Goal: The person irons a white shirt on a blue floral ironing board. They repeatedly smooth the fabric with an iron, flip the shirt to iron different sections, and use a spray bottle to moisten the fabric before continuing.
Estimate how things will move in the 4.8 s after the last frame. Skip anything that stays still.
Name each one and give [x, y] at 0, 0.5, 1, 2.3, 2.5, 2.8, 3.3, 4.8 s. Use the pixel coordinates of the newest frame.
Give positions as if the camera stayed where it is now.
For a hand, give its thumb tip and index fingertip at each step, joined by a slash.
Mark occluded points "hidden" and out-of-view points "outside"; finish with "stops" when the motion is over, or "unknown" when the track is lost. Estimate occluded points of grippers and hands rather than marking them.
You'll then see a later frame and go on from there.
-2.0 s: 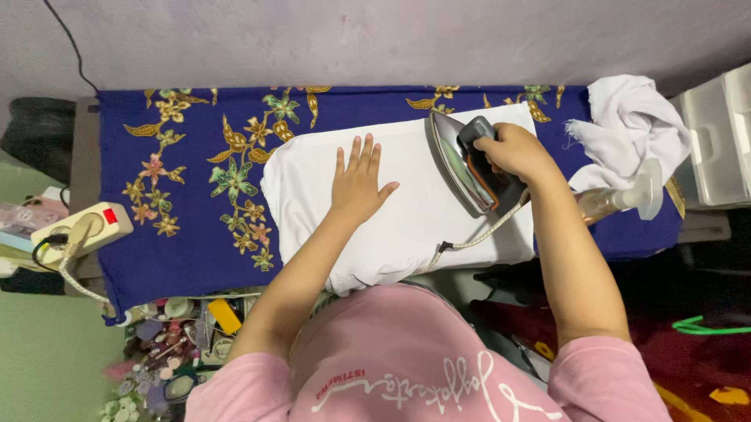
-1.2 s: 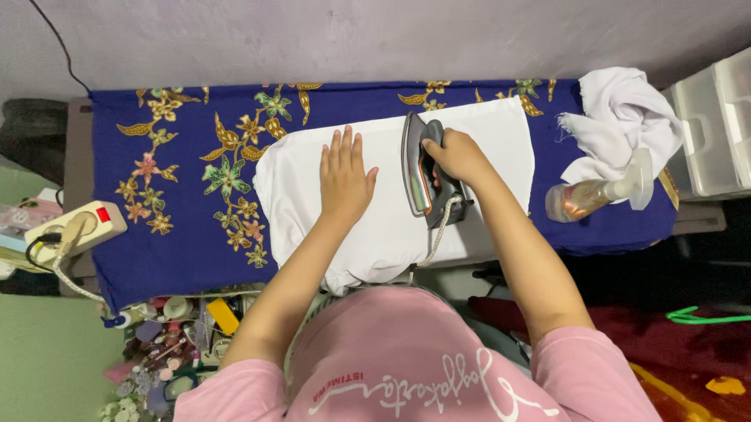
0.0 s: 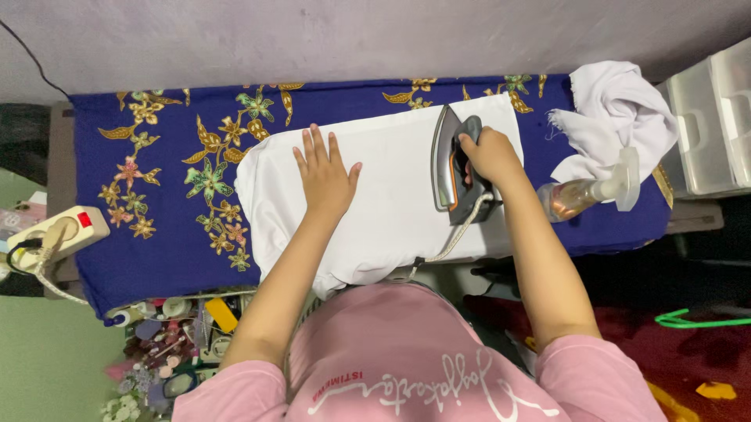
grey and orange electric iron: [460, 166] [465, 168] [444, 191] [145, 171] [110, 150] stops
white shirt: [378, 191] [378, 191] [378, 191] [378, 191] [378, 191] [378, 191] [375, 237] [432, 212]
left hand: [360, 164]/[330, 134] [377, 193]/[360, 159] [294, 194]/[278, 169] [137, 261]/[134, 247] [146, 261]/[147, 254] [219, 245]/[191, 220] [272, 298]/[278, 296] [416, 230]/[409, 211]
right hand: [461, 137]/[472, 149] [468, 136]/[477, 152] [451, 195]/[454, 177] [171, 220]/[156, 196] [193, 211]/[178, 192] [297, 201]/[291, 183] [410, 197]/[391, 173] [467, 242]/[497, 225]

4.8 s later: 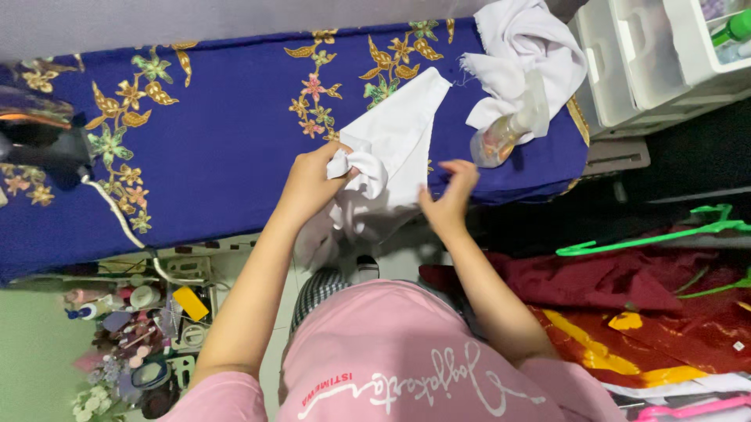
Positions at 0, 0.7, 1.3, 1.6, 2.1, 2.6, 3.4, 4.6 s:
white shirt: [381, 158] [302, 189] [309, 149] [306, 136] [299, 118] [306, 105] [304, 110] [300, 102]
left hand: [358, 171]/[349, 154] [183, 195]/[184, 188] [159, 114]/[160, 108] [159, 82]/[168, 73] [188, 81]/[169, 61] [313, 131]/[295, 105] [326, 150]/[330, 121] [329, 102]/[311, 69]
right hand: [421, 185]/[447, 163] [426, 120]/[420, 115] [444, 55]/[445, 60] [377, 29]/[387, 27] [364, 27]/[369, 12] [411, 114]/[424, 122] [418, 101]/[426, 76] [336, 97]/[327, 67]

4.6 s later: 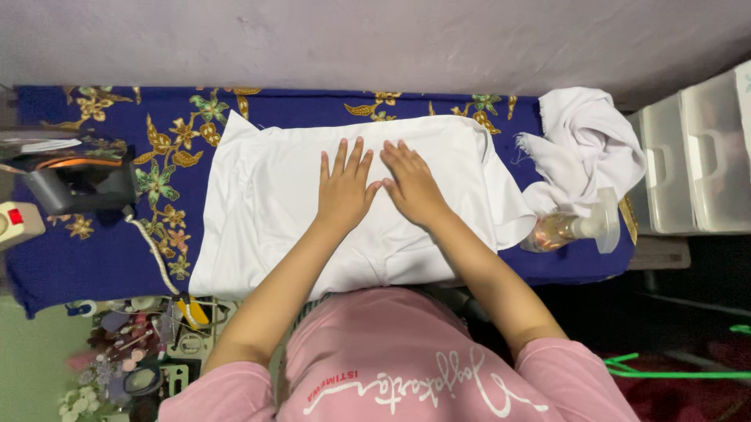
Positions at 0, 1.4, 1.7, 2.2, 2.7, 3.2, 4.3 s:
white shirt: [358, 203] [358, 203] [374, 206] [362, 203] [377, 199] [369, 207] [371, 205]
left hand: [382, 183]/[370, 149] [379, 151]/[374, 128] [351, 137]/[341, 126] [349, 180]/[328, 145] [252, 196]/[227, 193] [254, 191]/[238, 183] [257, 165]/[238, 161]
right hand: [390, 181]/[387, 152] [434, 151]/[427, 137] [432, 122]/[434, 120] [369, 173]/[364, 144] [297, 202]/[278, 181] [293, 201]/[268, 184] [289, 200]/[271, 173]

